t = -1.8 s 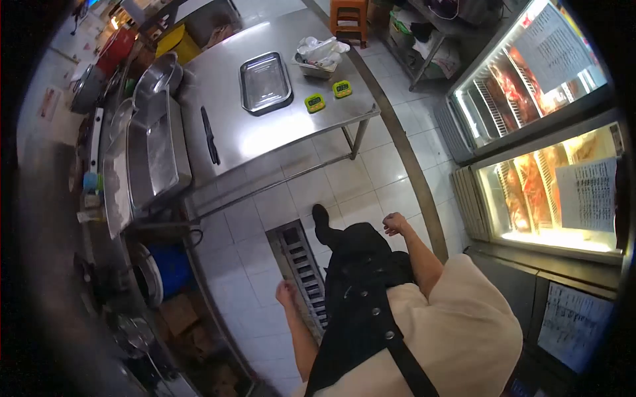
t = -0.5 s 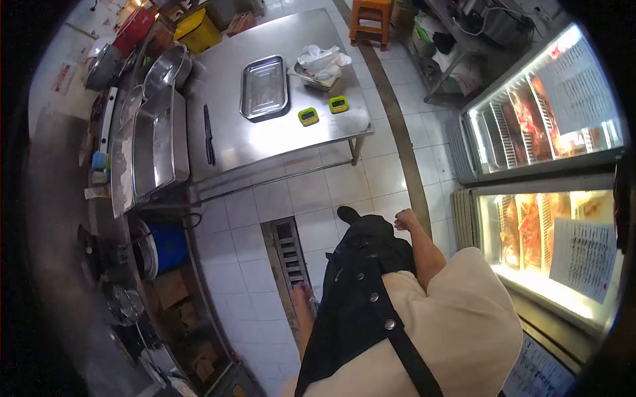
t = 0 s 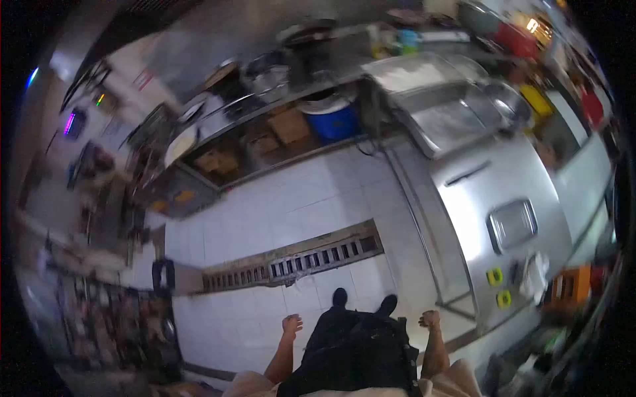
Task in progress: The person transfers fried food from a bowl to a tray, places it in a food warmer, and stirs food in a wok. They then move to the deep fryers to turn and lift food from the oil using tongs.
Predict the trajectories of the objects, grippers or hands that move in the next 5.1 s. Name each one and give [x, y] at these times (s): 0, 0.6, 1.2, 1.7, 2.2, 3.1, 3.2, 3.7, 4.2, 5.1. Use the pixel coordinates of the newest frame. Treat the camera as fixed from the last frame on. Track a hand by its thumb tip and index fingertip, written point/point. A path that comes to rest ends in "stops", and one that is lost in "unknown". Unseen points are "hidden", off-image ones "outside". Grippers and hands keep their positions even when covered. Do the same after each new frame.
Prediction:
red-handled fryer basket with fried chicken: hidden [160, 153] [160, 153] [160, 153] [160, 153] [158, 152] [161, 152] [155, 151] [158, 152] [145, 144]
left hand: [297, 316]/[298, 316] [266, 303]/[269, 304] [225, 253]/[228, 255] [183, 254]/[186, 254] [156, 244]/[157, 243] [142, 232]/[145, 231] [141, 226]/[143, 226] [140, 237]/[142, 235] [139, 226]/[141, 227] [144, 228]/[146, 229]
right hand: [423, 312]/[422, 314] [361, 252]/[361, 256] [302, 216]/[304, 214] [174, 182]/[175, 184] [135, 191]/[137, 191] [145, 169]/[145, 172] [147, 169]/[148, 172] [141, 169]/[142, 173] [144, 169]/[145, 172] [131, 165]/[131, 168]

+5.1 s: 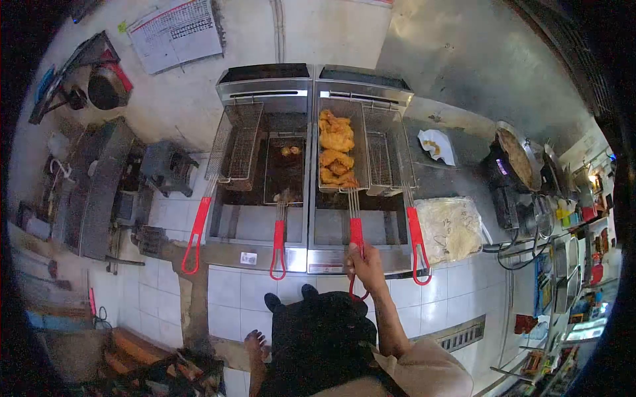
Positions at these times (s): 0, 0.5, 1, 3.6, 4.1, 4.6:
left hand: [253, 332]/[257, 331] [261, 341]/[266, 340] [254, 337]/[257, 334] [527, 330]/[526, 331] [552, 347]/[550, 348] [556, 343]/[552, 342]
right hand: [352, 245]/[352, 256] [357, 221]/[356, 232] [350, 232]/[348, 238] [511, 393]/[510, 394] [543, 373]/[543, 376] [540, 374]/[540, 372]

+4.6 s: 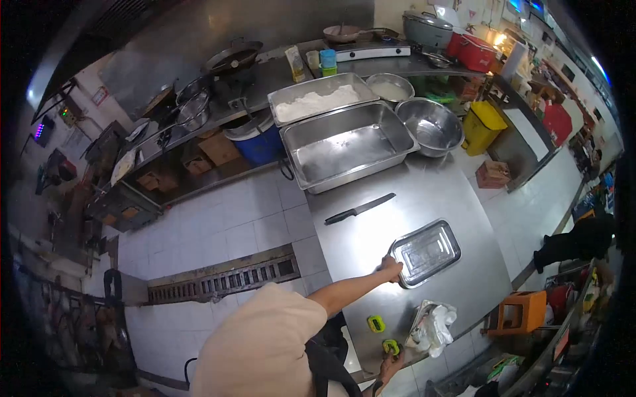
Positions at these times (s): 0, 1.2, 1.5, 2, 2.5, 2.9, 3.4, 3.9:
yellow-green digital timer: [376, 324] [367, 258] [368, 258] [368, 258] [368, 258] [368, 258] hidden hidden
yellow-green digital timer: [391, 347] [372, 285] [372, 283] [372, 283] [372, 283] [372, 283] hidden hidden
left hand: [402, 263]/[390, 261] [364, 254]/[372, 248] [361, 269]/[362, 249] [402, 305]/[417, 314] outside outside [537, 288]/[538, 290] [523, 230]/[520, 234]
right hand: [391, 350]/[399, 345] [371, 288]/[380, 283] [376, 307]/[387, 306] [405, 317]/[405, 308] outside outside outside [552, 301]/[552, 302]

